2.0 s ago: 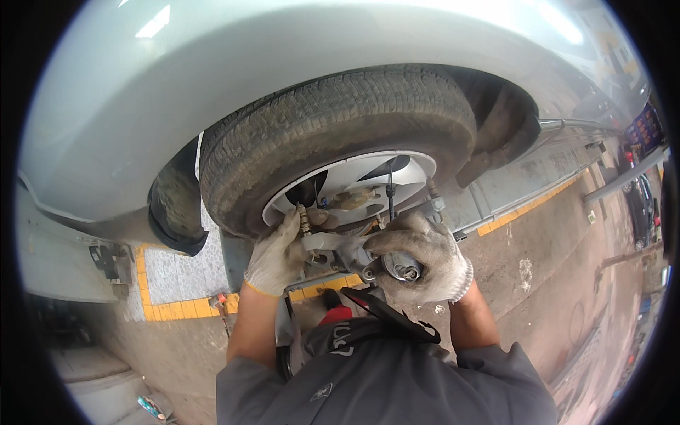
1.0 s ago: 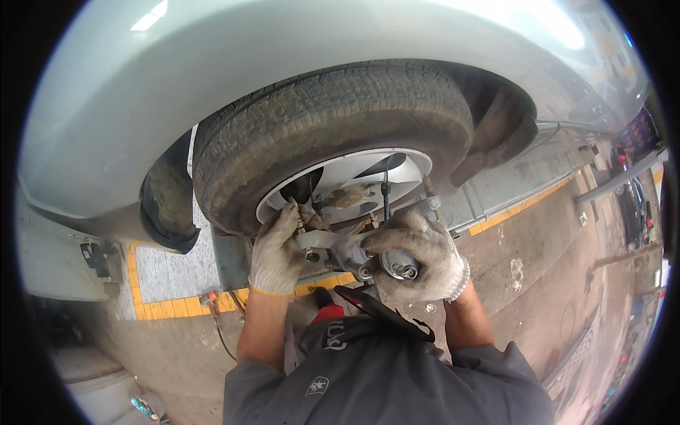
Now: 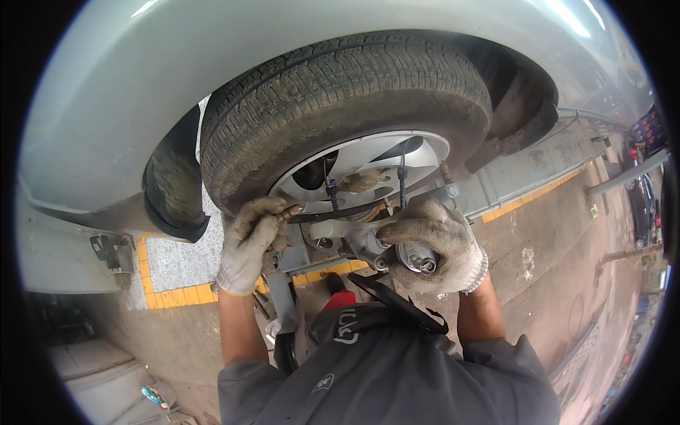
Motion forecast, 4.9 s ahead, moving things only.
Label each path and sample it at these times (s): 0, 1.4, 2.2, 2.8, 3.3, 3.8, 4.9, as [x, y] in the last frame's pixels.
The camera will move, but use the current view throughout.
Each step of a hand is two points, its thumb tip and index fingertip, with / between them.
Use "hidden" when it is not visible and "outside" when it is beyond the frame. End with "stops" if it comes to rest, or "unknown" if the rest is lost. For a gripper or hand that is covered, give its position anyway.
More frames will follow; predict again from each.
wheel alignment clamp with black target plate: [363, 240] [366, 233] [354, 229] [359, 228] [373, 224] [373, 220] [359, 218]
metal clamp claw pin: [289, 210] [313, 212] hidden hidden hidden [312, 204] [320, 173]
metal clamp claw pin: [445, 173] [443, 167] [442, 164] [444, 165] [456, 165] [461, 164] [447, 149]
left hand: [269, 216]/[277, 206] [311, 212]/[322, 199] [310, 189]/[309, 215] [305, 197]/[309, 223] [307, 196]/[302, 217] [309, 191]/[328, 211] [310, 175]/[327, 170]
right hand: [396, 262]/[388, 234] [389, 232]/[411, 209] [377, 232]/[402, 206] [369, 236]/[390, 211] [382, 233]/[407, 207] [388, 232]/[419, 203] [404, 197]/[423, 174]

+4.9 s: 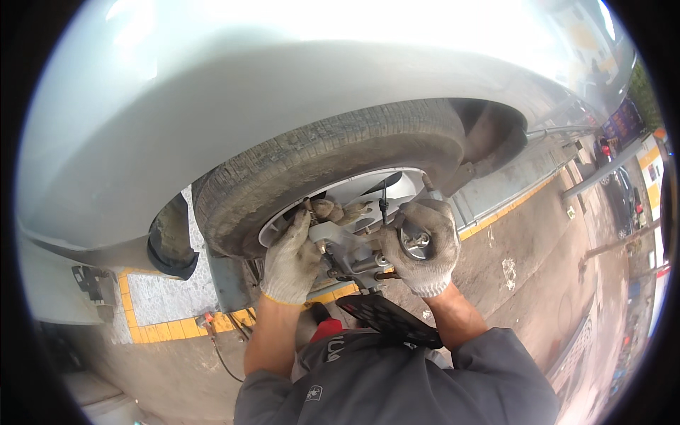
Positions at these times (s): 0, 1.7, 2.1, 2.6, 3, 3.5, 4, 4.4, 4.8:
wheel alignment clamp with black target plate: [351, 251] [386, 231] [373, 234] [380, 235] [377, 240] [362, 246] [354, 252] [351, 253] [364, 252]
metal clamp claw pin: [427, 183] [373, 179] [392, 178] [396, 179] [387, 181] [376, 183] [374, 194] [364, 196] [368, 194]
left hand: [302, 213]/[317, 208] [323, 250]/[307, 234] [340, 245]/[327, 235] [349, 244]/[333, 233] [348, 245]/[342, 238] [331, 257]/[320, 258] [322, 259]/[305, 252] [316, 264]/[308, 264] [324, 260]/[321, 268]
right hand: [390, 229]/[407, 207] [377, 254]/[388, 198] [423, 185]/[407, 196] [423, 173]/[404, 192] [409, 174]/[397, 184] [406, 209]/[389, 213] [366, 215]/[353, 216] [362, 214]/[352, 211] [378, 197]/[363, 204]

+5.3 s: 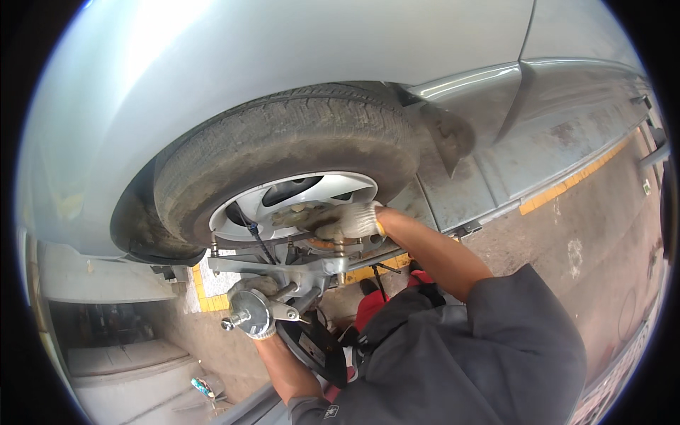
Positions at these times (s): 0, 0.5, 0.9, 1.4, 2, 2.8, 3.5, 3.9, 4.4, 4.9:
wheel alignment clamp with black target plate: [292, 278] [281, 285] [288, 282] [291, 291] [328, 305] [358, 303] [367, 308] [371, 310] stops
metal clamp claw pin: [214, 245] [205, 250] [209, 244] [221, 259] [271, 273] [296, 269] [308, 280] [313, 281] [313, 282] [321, 282]
metal clamp claw pin: [340, 248] [345, 248] [351, 249] [357, 269] [383, 306] hidden hidden hidden hidden [448, 319]
left hand: [257, 284]/[262, 284] [257, 298]/[252, 291] [259, 293]/[256, 287] [269, 308]/[263, 304] [325, 330]/[321, 325] [349, 337]/[347, 327] [358, 355]/[361, 339] [365, 354]/[367, 341] [365, 358]/[367, 341] [370, 351]/[373, 339]
right hand: [317, 238]/[310, 227] [244, 230]/[240, 243] [241, 219]/[240, 230] [264, 244]/[259, 240] [378, 308]/[402, 314] [413, 309]/[429, 312] [436, 329]/[442, 322] [434, 320]/[454, 329] [443, 322]/[450, 319] [452, 322]/[451, 318]

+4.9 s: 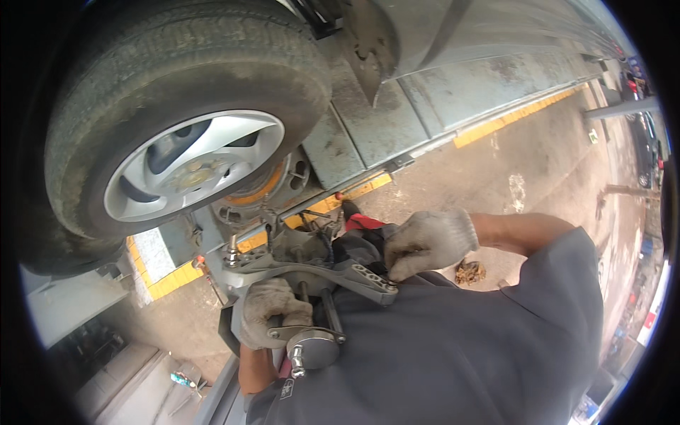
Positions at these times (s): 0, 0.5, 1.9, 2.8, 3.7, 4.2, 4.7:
wheel alignment clamp with black target plate: [302, 274] [302, 273] [302, 269] [263, 264] [271, 273] stops
metal clamp claw pin: [233, 250] [235, 249] [219, 242] [191, 225] [223, 220] [218, 220] [226, 222]
metal clamp claw pin: [389, 273] [396, 271] [379, 276] [337, 267] [329, 288] [326, 298] [330, 308]
left hand: [307, 322]/[306, 308] [310, 325]/[309, 309] [292, 302]/[287, 296] [198, 276]/[212, 273] [223, 265]/[226, 262] [221, 263]/[225, 260] [227, 265]/[227, 261]
right hand: [394, 278]/[393, 270] [401, 251]/[395, 249] [384, 277]/[376, 272] [342, 279]/[329, 264] [320, 302]/[345, 304] [333, 307]/[326, 296] [337, 319]/[335, 303]

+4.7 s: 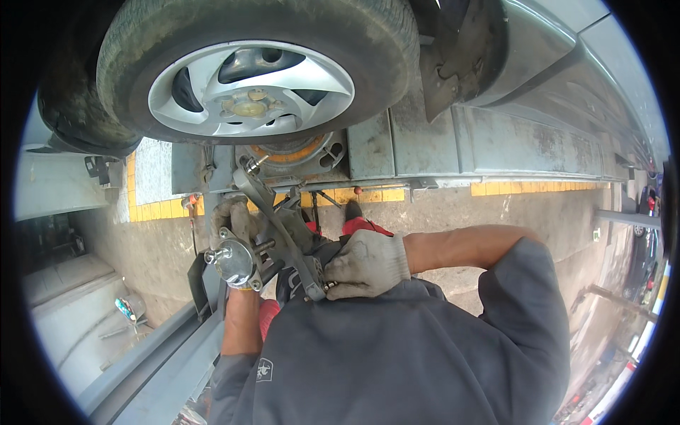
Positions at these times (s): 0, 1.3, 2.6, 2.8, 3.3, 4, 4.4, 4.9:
wheel alignment clamp with black target plate: [276, 234] [230, 224] [269, 265] [279, 272] [268, 269] [262, 263] [236, 245] [289, 254]
metal clamp claw pin: [256, 164] [137, 166] [162, 181] [173, 183] [161, 184] [172, 170] [154, 123] hidden
metal clamp claw pin: [328, 285] [229, 319] [203, 366] [217, 375] [212, 369] [205, 358] [133, 300] hidden
left hand: [238, 206]/[240, 202] [132, 233]/[147, 203] [150, 232]/[172, 222] [152, 232]/[173, 223] [154, 233]/[174, 226] [148, 219]/[168, 217] [124, 172]/[140, 173] [196, 154]/[217, 164]
right hand: [332, 297]/[333, 282] [337, 183]/[337, 187] [371, 281]/[374, 284] [374, 284]/[374, 296] [366, 292]/[371, 289] [360, 285]/[360, 280] [340, 286]/[337, 261] [376, 323]/[361, 293]

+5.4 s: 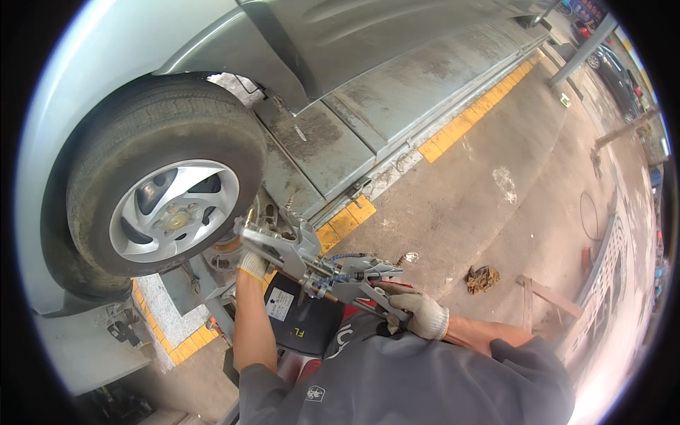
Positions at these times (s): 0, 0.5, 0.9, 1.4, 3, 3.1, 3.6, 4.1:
wheel alignment clamp with black target plate: [319, 271] [340, 267] [343, 269] [332, 268] [313, 250] [317, 250] [320, 253] [322, 254]
metal clamp claw pin: hidden hidden hidden hidden hidden hidden [397, 243] [385, 280]
left hand: [262, 221]/[269, 224] [279, 235]/[289, 233] [338, 280]/[324, 272] [330, 263]/[299, 250] [365, 284]/[362, 262] [354, 273]/[348, 263] [356, 272]/[354, 266] [359, 277]/[352, 268]
right hand: [391, 300]/[374, 286] [391, 288]/[378, 275] [387, 286]/[377, 274] [365, 280]/[360, 273] [359, 284]/[369, 279] [363, 271]/[367, 265] [386, 250]/[387, 252] [383, 291]/[376, 280]

